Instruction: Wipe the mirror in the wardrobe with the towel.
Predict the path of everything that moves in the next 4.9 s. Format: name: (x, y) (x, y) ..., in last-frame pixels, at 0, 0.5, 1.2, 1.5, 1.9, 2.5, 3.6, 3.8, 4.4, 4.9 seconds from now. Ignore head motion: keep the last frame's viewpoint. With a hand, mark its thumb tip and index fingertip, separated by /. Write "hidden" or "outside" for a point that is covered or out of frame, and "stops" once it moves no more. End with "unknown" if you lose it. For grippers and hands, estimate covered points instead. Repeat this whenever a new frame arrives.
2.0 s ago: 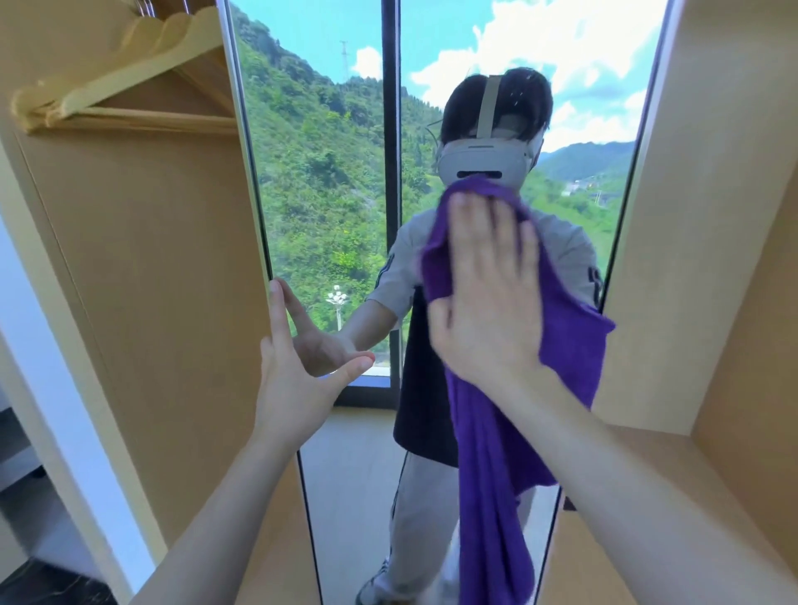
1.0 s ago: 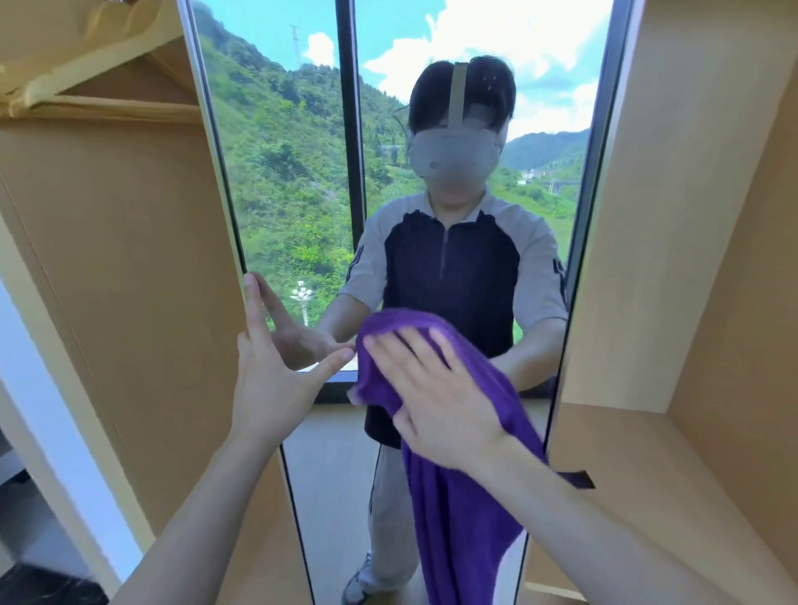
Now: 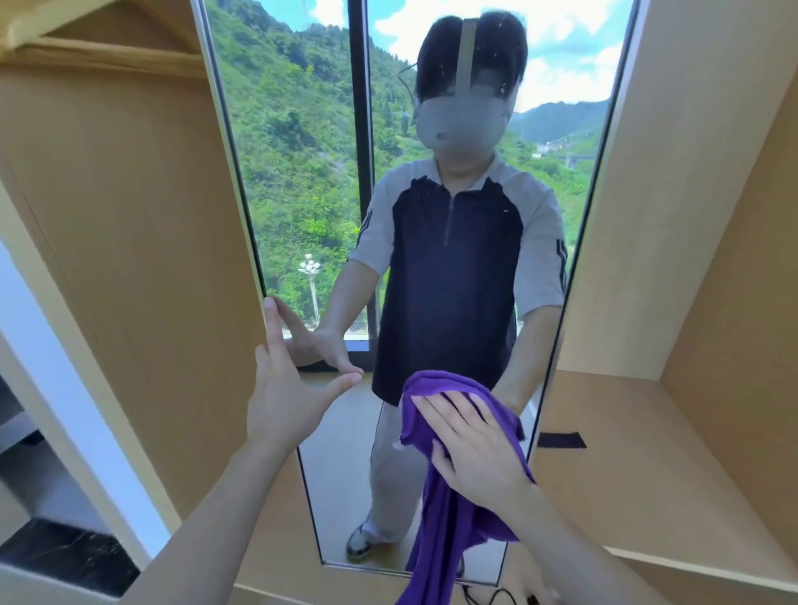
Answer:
purple towel: (455, 480) (492, 407) (444, 377) (409, 402) (390, 417) (382, 402) (306, 442) (321, 462) (345, 467) (341, 416)
left hand: (362, 373)/(261, 298) (355, 398)/(265, 330) (355, 395)/(265, 330) (372, 415)/(270, 335) (343, 397)/(268, 333) (328, 405)/(269, 334) (278, 420)/(310, 386) (293, 416)/(318, 382) (309, 410)/(332, 370) (335, 438)/(349, 404)
right hand: (442, 444)/(424, 395) (473, 340)/(503, 274) (415, 332)/(439, 266) (380, 346)/(410, 288) (360, 396)/(383, 326) (360, 370)/(400, 302) (309, 415)/(310, 362) (348, 453)/(327, 398) (333, 474)/(326, 427) (360, 406)/(360, 367)

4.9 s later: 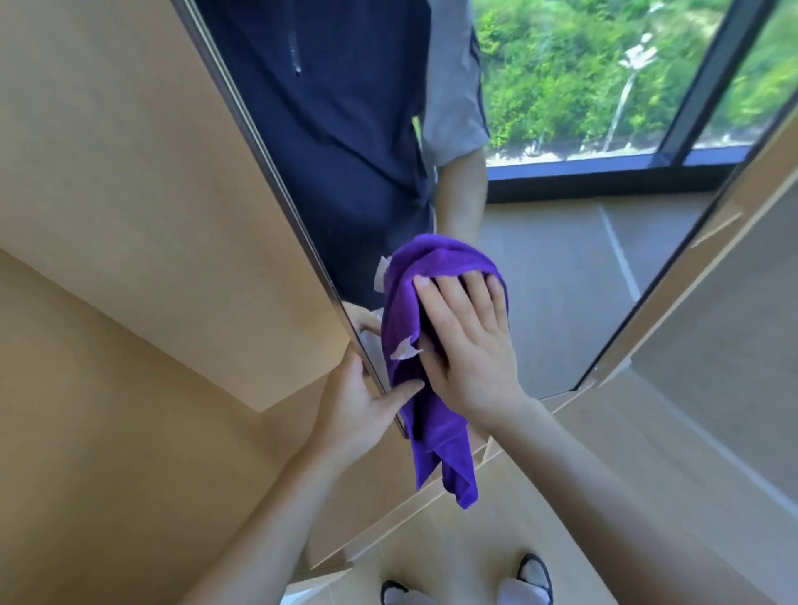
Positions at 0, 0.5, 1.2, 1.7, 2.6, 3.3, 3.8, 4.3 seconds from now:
purple towel: (436, 349) (422, 393) (378, 365) (460, 421) (426, 425) (540, 418) (533, 407) (422, 453)
left hand: (423, 378)/(396, 331) (383, 379)/(368, 390) (366, 401)/(410, 386) (389, 369)/(393, 378) (378, 389)/(381, 387) (377, 390)/(381, 391) (385, 412)/(393, 414) (389, 412)/(390, 417)
right hand: (435, 320)/(423, 270) (408, 408)/(461, 367) (389, 362)/(397, 372) (483, 410)/(483, 400) (428, 417)/(430, 411) (579, 397)/(579, 393) (528, 401)/(533, 395) (430, 449)/(429, 444)

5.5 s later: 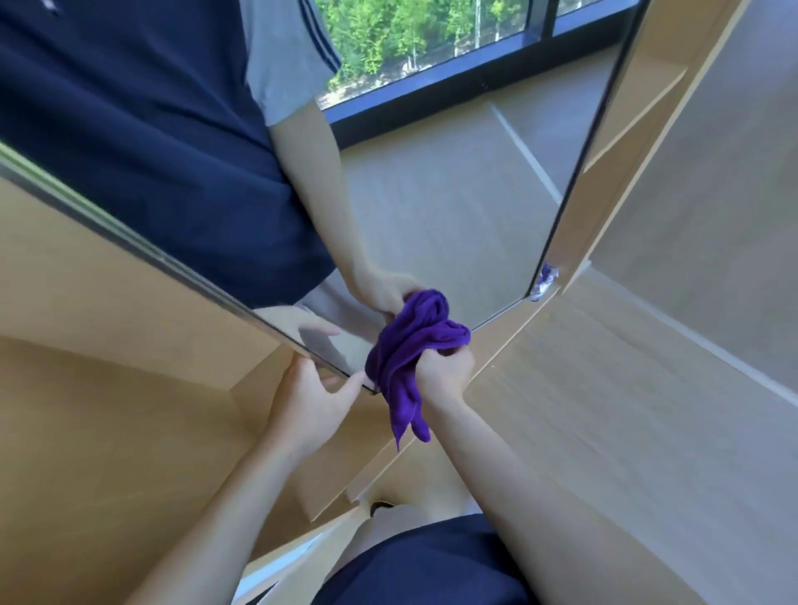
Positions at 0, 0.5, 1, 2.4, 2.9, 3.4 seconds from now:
purple towel: (414, 359) (447, 353) (518, 299) (457, 334) (511, 306) (464, 356)
left hand: (358, 375)/(332, 360) (344, 364)/(325, 351) (352, 382)/(347, 375) (349, 370)/(339, 366) unknown
right hand: (429, 347)/(426, 335) (468, 355)/(448, 350) (531, 313)/(513, 303) (466, 345)/(458, 334) (511, 292)/(516, 283) (446, 374)/(438, 360)

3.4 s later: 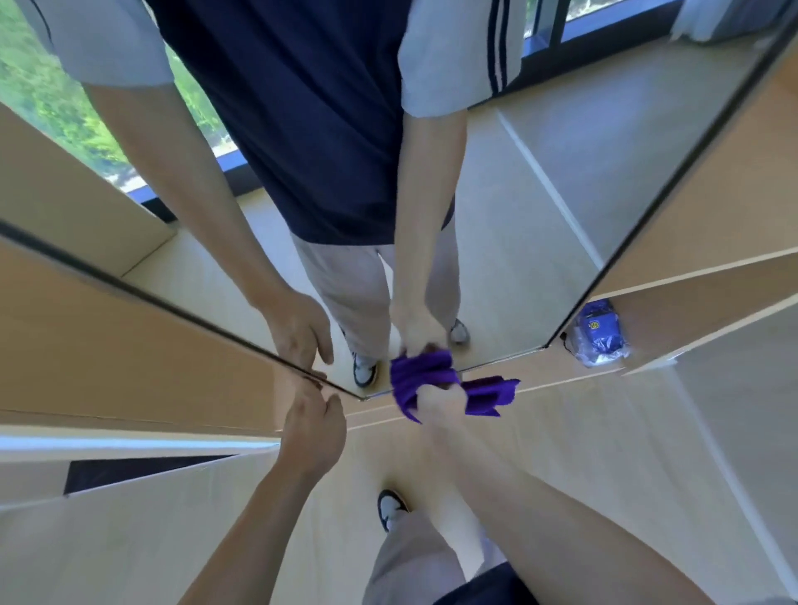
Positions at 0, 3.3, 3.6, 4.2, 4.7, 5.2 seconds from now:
purple towel: (443, 387) hidden (455, 384) (557, 310) (570, 300) (550, 232)

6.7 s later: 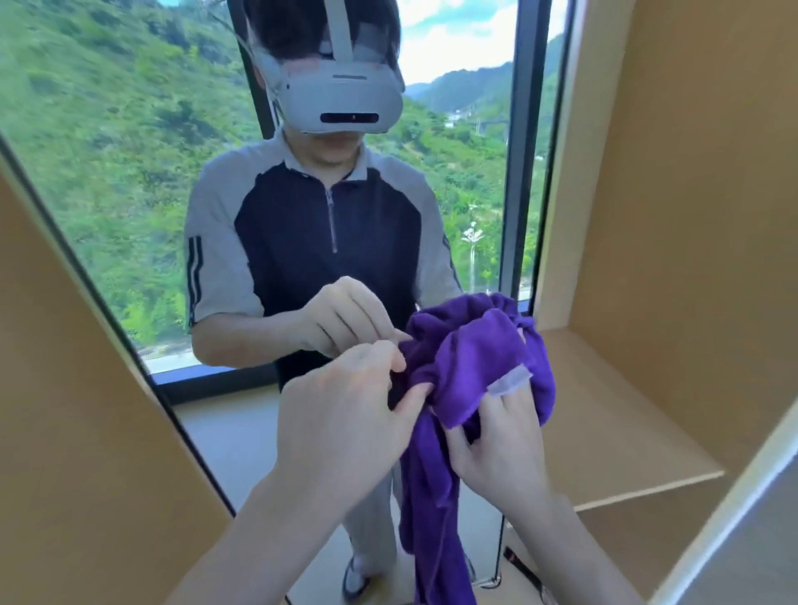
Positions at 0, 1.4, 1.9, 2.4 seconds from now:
purple towel: (464, 393) (469, 525) (462, 542) (454, 560)
left hand: (422, 378)/(397, 376) (385, 490)/(401, 436) (385, 495)/(404, 439) (379, 500)/(404, 435)
right hand: (453, 406)/(464, 407) (445, 540)/(483, 516) unknown

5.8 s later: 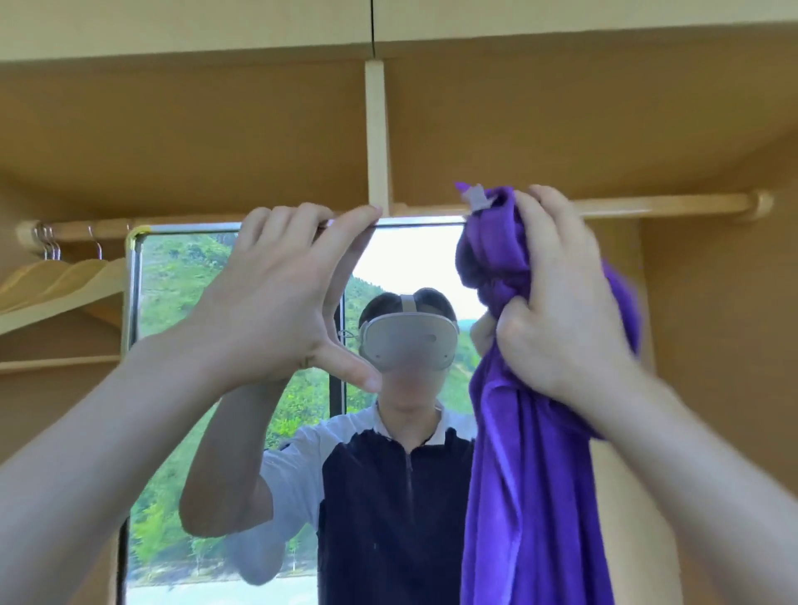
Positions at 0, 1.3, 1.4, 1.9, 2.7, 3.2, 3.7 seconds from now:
purple towel: (536, 399) (521, 455) (515, 497) (533, 438) (555, 463) (556, 445) (499, 420)
left hand: (390, 376)/(369, 212) (406, 417)/(383, 222) (422, 455)/(404, 248) (422, 487)/(401, 283) (423, 486)/(407, 284) (418, 487)/(400, 291) (358, 431)/(346, 294)
right hand: (519, 299)/(513, 206) (531, 315)/(531, 269) (526, 367)/(524, 313) (443, 361)/(435, 238) (490, 373)/(491, 288) (500, 346)/(499, 260) (458, 316)/(443, 295)

